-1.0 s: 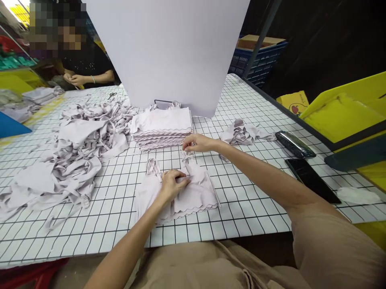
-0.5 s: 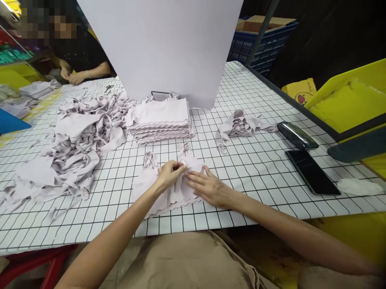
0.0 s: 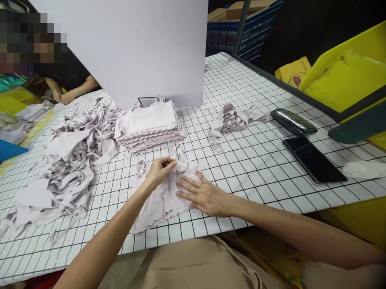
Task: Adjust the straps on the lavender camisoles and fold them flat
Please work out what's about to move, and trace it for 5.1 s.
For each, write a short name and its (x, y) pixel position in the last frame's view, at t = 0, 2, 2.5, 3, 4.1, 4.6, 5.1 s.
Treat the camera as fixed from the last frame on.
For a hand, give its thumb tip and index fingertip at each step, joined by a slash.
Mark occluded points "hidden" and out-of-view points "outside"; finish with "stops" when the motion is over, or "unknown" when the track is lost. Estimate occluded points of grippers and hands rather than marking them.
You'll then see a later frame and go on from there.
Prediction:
lavender camisole with scalloped hem: (234, 120) (234, 120) (234, 120) (240, 102) (153, 144) (145, 125) (145, 139)
left hand: (179, 161)/(177, 163) (162, 208)/(162, 190) (144, 195)/(145, 179) (141, 187)/(145, 174) (133, 143)/(138, 141) (111, 151)/(115, 140) (100, 154)/(110, 161)
right hand: (189, 206)/(176, 193) (191, 196)/(181, 187) (251, 91)/(254, 89) (263, 60)/(263, 61) (102, 114)/(112, 116) (172, 106)/(163, 98) (167, 115)/(164, 113)

